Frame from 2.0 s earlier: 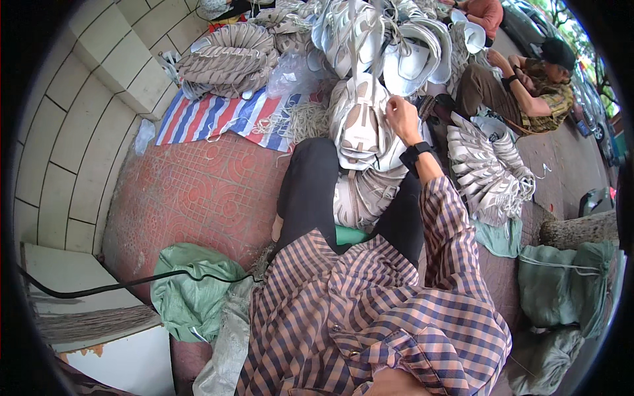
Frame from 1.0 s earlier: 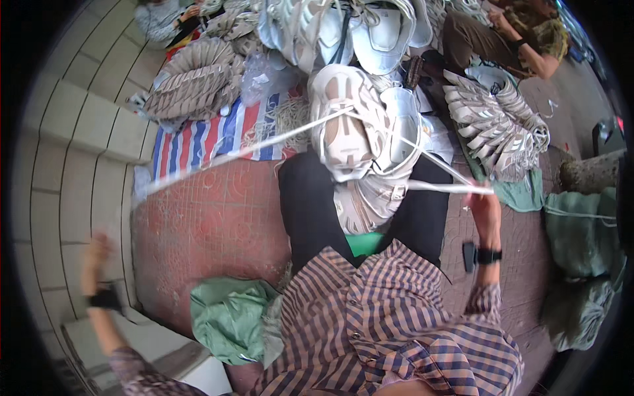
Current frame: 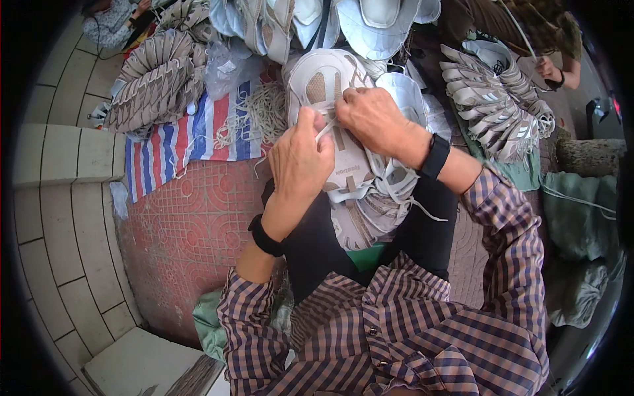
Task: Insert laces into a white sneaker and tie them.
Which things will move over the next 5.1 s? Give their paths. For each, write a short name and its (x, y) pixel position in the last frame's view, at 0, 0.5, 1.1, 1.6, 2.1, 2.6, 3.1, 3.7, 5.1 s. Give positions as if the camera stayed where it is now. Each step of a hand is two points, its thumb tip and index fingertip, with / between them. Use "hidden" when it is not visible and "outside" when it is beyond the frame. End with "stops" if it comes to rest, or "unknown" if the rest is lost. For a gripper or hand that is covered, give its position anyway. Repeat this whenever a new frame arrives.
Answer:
white and beige sneaker upper: (335, 124) (330, 128) (332, 125) (332, 124) (329, 124) (327, 128) (335, 129) (348, 149) (335, 125)
left hand: (323, 137)/(314, 122) (323, 142)/(312, 138) (329, 143)/(328, 145) (333, 138)/(326, 141) (328, 134)/(322, 134) (292, 162)/(288, 160) (228, 188)/(236, 178) (136, 317)/(134, 310) (295, 116)/(292, 113)
right hand: (350, 119)/(350, 113) (351, 105)/(354, 96) (354, 104)/(353, 96) (352, 104)/(350, 104) (355, 106)/(342, 82) (354, 129)/(365, 121) (453, 142)/(448, 144) (575, 214)/(576, 204) (352, 105)/(350, 90)

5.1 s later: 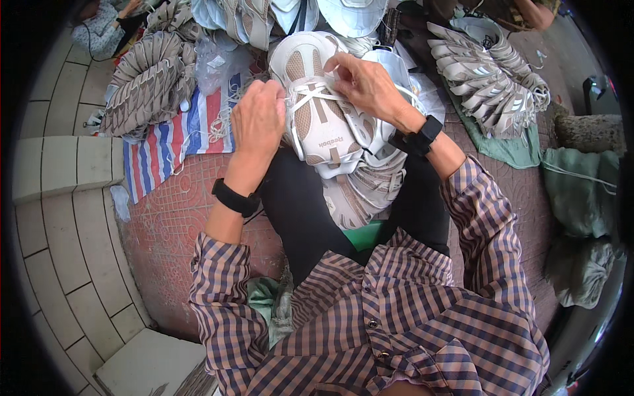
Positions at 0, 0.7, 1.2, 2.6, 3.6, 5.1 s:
white and beige sneaker upper: (317, 101) (317, 107) (323, 114) (332, 104) (326, 103) (319, 105)
white shoelace: (313, 91) (313, 91) (317, 96) (327, 92) (324, 96) (317, 99)
left hand: (280, 98)/(277, 96) (297, 115)/(282, 92) (293, 116)/(291, 103) (383, 228)/(383, 224) (305, 105)/(296, 93) (200, 246)/(208, 246)
right hand: (336, 84)/(332, 69) (343, 106)/(340, 87) (352, 118)/(344, 110) (361, 201)/(349, 182) (562, 210)/(561, 213) (368, 109)/(361, 116)

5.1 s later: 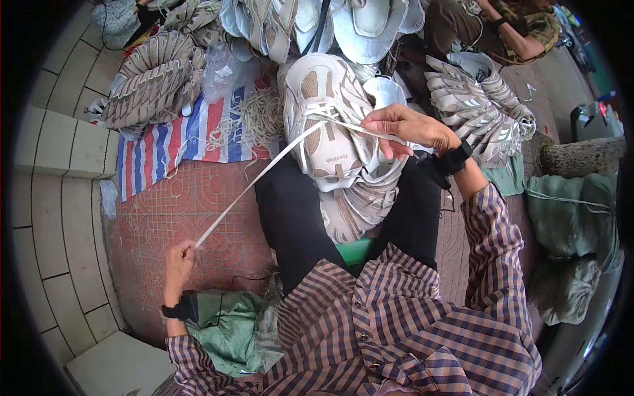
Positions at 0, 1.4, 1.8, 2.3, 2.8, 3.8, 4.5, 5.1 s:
white and beige sneaker upper: (325, 121) (327, 118) (333, 118) (329, 120) (338, 121) (341, 139) (339, 118) (333, 118)
white shoelace: (323, 115) (325, 114) (332, 122) (328, 120) (337, 108) (338, 126) (335, 112) (331, 117)
left hand: (189, 249)/(196, 250) (272, 200)/(263, 178) (332, 172)/(329, 146) (297, 142)/(295, 137) (323, 126)/(320, 117) (87, 262)/(85, 251) (117, 221)/(121, 218) (315, 142)/(318, 134)
right hand: (371, 128)/(363, 135) (359, 147)/(360, 123) (376, 167)/(372, 131) (372, 161)/(367, 125) (350, 231)/(340, 221) (572, 163)/(569, 152) (557, 148)/(555, 139) (372, 118)/(365, 122)

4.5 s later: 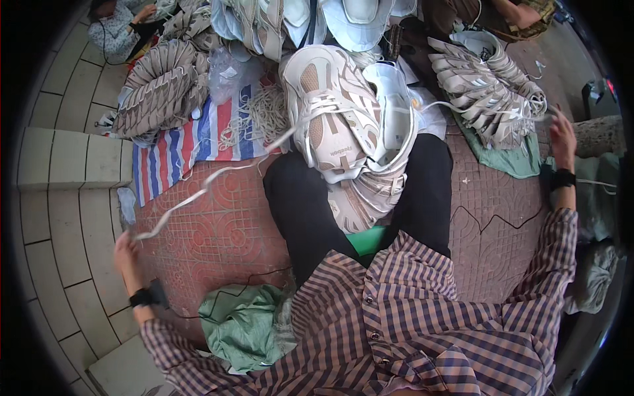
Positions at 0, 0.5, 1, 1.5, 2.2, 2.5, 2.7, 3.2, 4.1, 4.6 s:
white and beige sneaker upper: (327, 111) (321, 113) (314, 113) (322, 114) (315, 113) (315, 114) (315, 116) (310, 113) (320, 112) (317, 99)
white shoelace: (323, 105) (320, 111) (311, 113) (315, 106) (314, 110) (313, 111) (313, 112) (309, 110) (311, 113) (314, 92)
left hand: (123, 238)/(126, 234) (307, 138)/(309, 129) (212, 171)/(218, 172) (164, 192)/(164, 187) (291, 123)/(288, 120) (286, 125)/(283, 126) (286, 124)/(282, 125) (298, 153)/(282, 124) (297, 141)/(291, 119) (305, 119)/(300, 106)
right hand: (557, 120)/(555, 112) (363, 107)/(357, 112) (482, 89)/(476, 86) (593, 117)/(588, 107) (368, 106)/(366, 117) (343, 105)/(351, 120) (337, 109)/(347, 119) (344, 145)/(345, 120) (326, 116)/(321, 101) (332, 96)/(337, 89)

